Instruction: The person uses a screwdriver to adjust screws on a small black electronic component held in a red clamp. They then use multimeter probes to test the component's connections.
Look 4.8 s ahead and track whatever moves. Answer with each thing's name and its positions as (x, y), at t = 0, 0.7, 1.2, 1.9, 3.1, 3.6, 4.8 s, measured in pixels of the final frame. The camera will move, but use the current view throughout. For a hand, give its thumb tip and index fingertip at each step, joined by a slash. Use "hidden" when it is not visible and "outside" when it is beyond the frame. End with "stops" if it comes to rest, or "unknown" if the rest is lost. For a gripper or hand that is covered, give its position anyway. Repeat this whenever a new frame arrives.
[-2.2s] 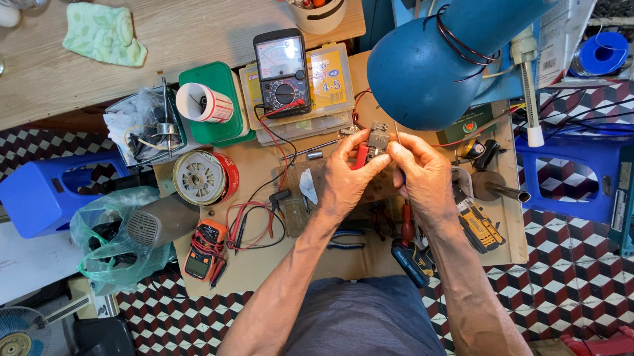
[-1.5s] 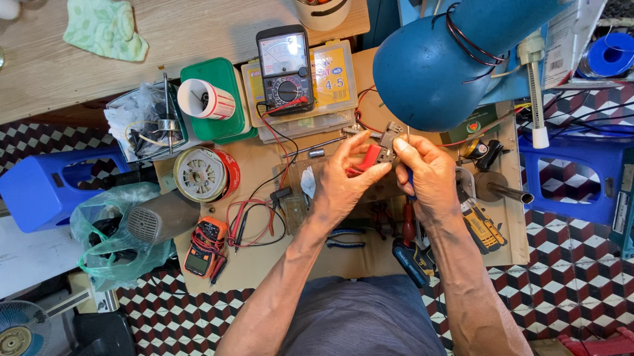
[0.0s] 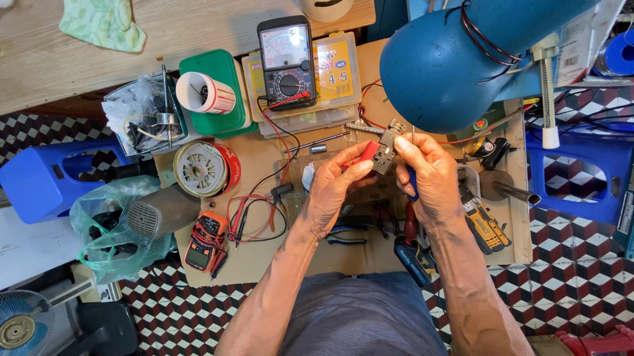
small black switch with red trigger: (383, 151) (380, 147) (380, 146) (381, 132) (387, 134) stops
left hand: (367, 163)/(373, 144) (363, 164)/(366, 142) (362, 161)/(367, 142) (359, 130)/(362, 108) (366, 126)/(374, 108) (365, 126)/(369, 110) (364, 126)/(374, 120)
right hand: (402, 141)/(397, 143) (400, 145)/(394, 139) (400, 142)/(392, 139) (392, 147)/(398, 138) (393, 153)/(397, 144) (401, 149)/(400, 141) (399, 148)/(405, 128)

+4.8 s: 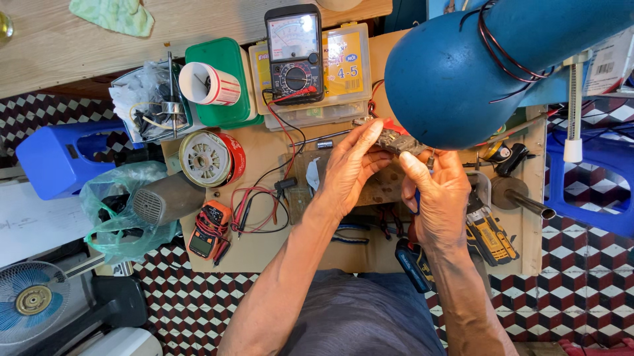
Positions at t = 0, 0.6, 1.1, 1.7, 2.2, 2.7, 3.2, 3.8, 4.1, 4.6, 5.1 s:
small black switch with red trigger: (397, 139) (397, 146) (393, 149) (386, 148) (386, 149) (383, 149) (380, 148) (379, 148) (378, 148) (379, 152) (362, 155)
blue-handled screwdriver: (420, 188) (424, 182) (417, 185) (408, 186) (409, 186) (407, 185) (406, 185) (408, 184) (408, 183) (408, 187) (392, 191)
left hand: (372, 128)/(384, 121) (377, 124)/(391, 126) (377, 125)/(390, 127) (374, 127)/(384, 120) (375, 129)/(383, 122) (371, 129)/(379, 123) (368, 130)/(376, 126) (361, 129)/(374, 129) (358, 131)/(376, 127) (357, 141)/(374, 126) (340, 144)/(378, 137)
right hand: (407, 157)/(416, 134) (394, 171)/(414, 149) (384, 178)/(409, 157) (388, 184)/(400, 165) (388, 182)/(397, 164) (384, 183)/(395, 165) (385, 181)/(394, 163) (387, 178)/(393, 161) (387, 180)/(394, 162) (388, 183)/(394, 164) (374, 189)/(378, 173)

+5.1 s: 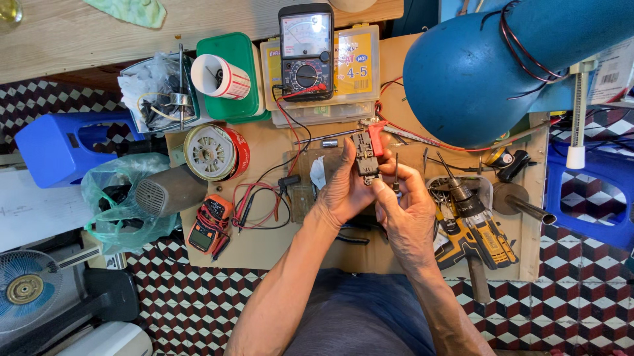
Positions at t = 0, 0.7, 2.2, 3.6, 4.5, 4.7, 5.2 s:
small black switch with red trigger: (367, 151) (362, 156) (395, 152) (395, 154) (398, 154) (401, 153) (398, 157)
blue-handled screwdriver: (395, 188) (393, 189) (441, 165) (439, 160) (436, 170) (437, 176) (434, 176)
left hand: (345, 139)/(383, 134) (343, 145)/(375, 140) (393, 185)/(363, 120) (397, 171)/(389, 131) (397, 169)/(395, 135) (396, 170)/(392, 135) (396, 175)/(387, 142)
right hand: (377, 185)/(382, 169) (376, 186)/(380, 171) (416, 150)/(418, 140) (412, 145)/(412, 137) (419, 144)/(416, 137) (437, 141)/(421, 137) (436, 144)/(420, 142)

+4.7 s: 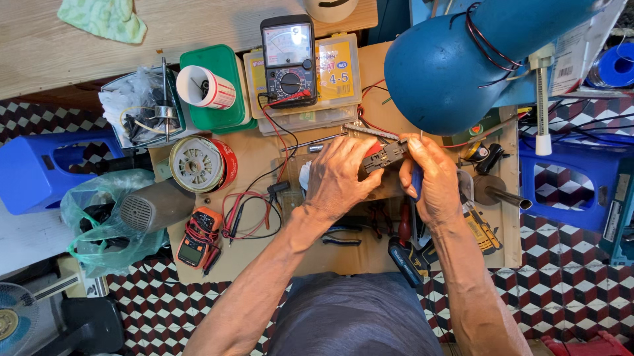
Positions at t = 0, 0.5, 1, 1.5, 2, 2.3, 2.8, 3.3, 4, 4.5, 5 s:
small black switch with red trigger: (383, 155) (380, 159) (353, 169) (347, 187) (354, 179) (353, 175) (375, 168) (376, 168) (376, 174) (370, 176) (377, 173)
blue-handled screwdriver: (417, 175) (415, 175) (417, 219) (412, 207) (408, 196) (406, 190) (420, 158) (414, 183) (411, 187) (406, 200) (399, 201)
left hand: (380, 171)/(374, 139) (380, 176)/(369, 145) (348, 179)/(359, 173) (326, 193)/(356, 191) (338, 194)/(358, 183) (336, 189)/(365, 182) (385, 193)/(358, 159) (386, 187)/(370, 158) (379, 190)/(367, 163) (373, 191)/(362, 167) (374, 193)/(366, 167)
right hand: (415, 142)/(400, 140) (414, 145)/(399, 144) (424, 190)/(413, 180) outside (520, 343)/(510, 309) (403, 166)/(394, 157) (393, 150)/(389, 149) (395, 152)/(386, 150) (405, 152)/(381, 156) (381, 175)/(376, 165) (375, 179)/(382, 186)

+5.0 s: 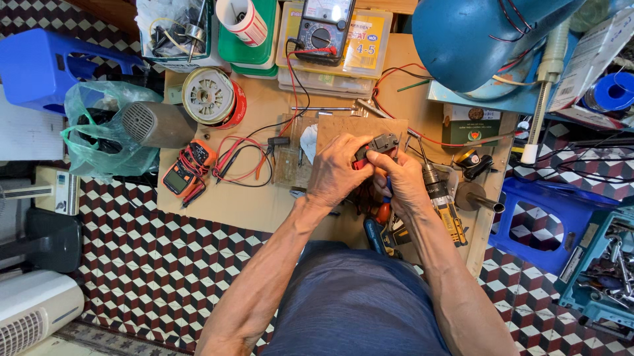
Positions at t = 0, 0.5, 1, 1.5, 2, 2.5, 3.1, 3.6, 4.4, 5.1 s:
small black switch with red trigger: (377, 147) (380, 140) (373, 143) (372, 146) (373, 147) (381, 146) (375, 142) (376, 142) (375, 142) (306, 151)
blue-handled screwdriver: (390, 181) (396, 180) (408, 171) (398, 180) (395, 180) (394, 172) (397, 176) (410, 171) (409, 171) (416, 192)
left hand: (370, 165)/(369, 137) (378, 161)/(373, 130) (376, 161)/(367, 133) (374, 162)/(366, 136) (374, 163)/(365, 137) (375, 163)/(371, 136) (378, 156)/(368, 131) (377, 160)/(368, 131) (374, 160)/(367, 129) (291, 154)/(309, 151)
right hand: (373, 154)/(378, 163) (382, 149)/(383, 158) (403, 136)/(394, 134) (384, 146)/(380, 137) (383, 146)/(380, 153) (376, 152)/(378, 154) (394, 140)/(382, 153) (407, 136)/(396, 131) (405, 137)/(394, 131) (414, 174)/(417, 165)

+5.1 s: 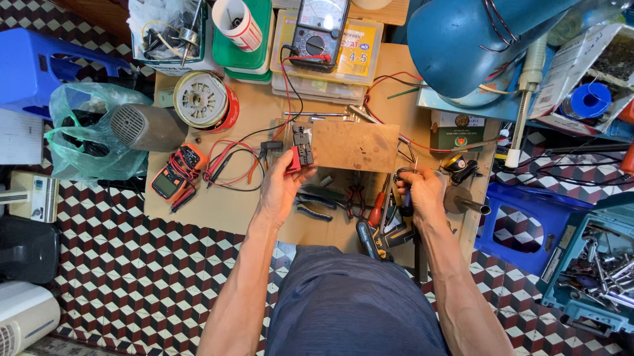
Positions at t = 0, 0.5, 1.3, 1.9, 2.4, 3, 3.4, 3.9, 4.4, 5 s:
small black switch with red trigger: (301, 150) (299, 154) (283, 136) (382, 122) (392, 114) (392, 110) (389, 112) (383, 115) (343, 144) (343, 148)
left hand: (286, 153)/(304, 150) (290, 161)/(298, 157) (273, 145)/(284, 133) (369, 134)/(378, 121) (382, 124)/(387, 113) (383, 123)/(386, 108) (380, 124)/(383, 113) (373, 121)/(380, 114) (337, 146)/(336, 139) (338, 148)/(334, 143)
right hand: (405, 176)/(408, 167) (400, 176)/(407, 166) (332, 196)/(333, 188) (398, 139)/(397, 130) (402, 127)/(404, 116) (400, 126)/(402, 115) (396, 126)/(399, 116) (393, 127)/(394, 120) (387, 139)/(389, 132) (378, 159)/(381, 151)

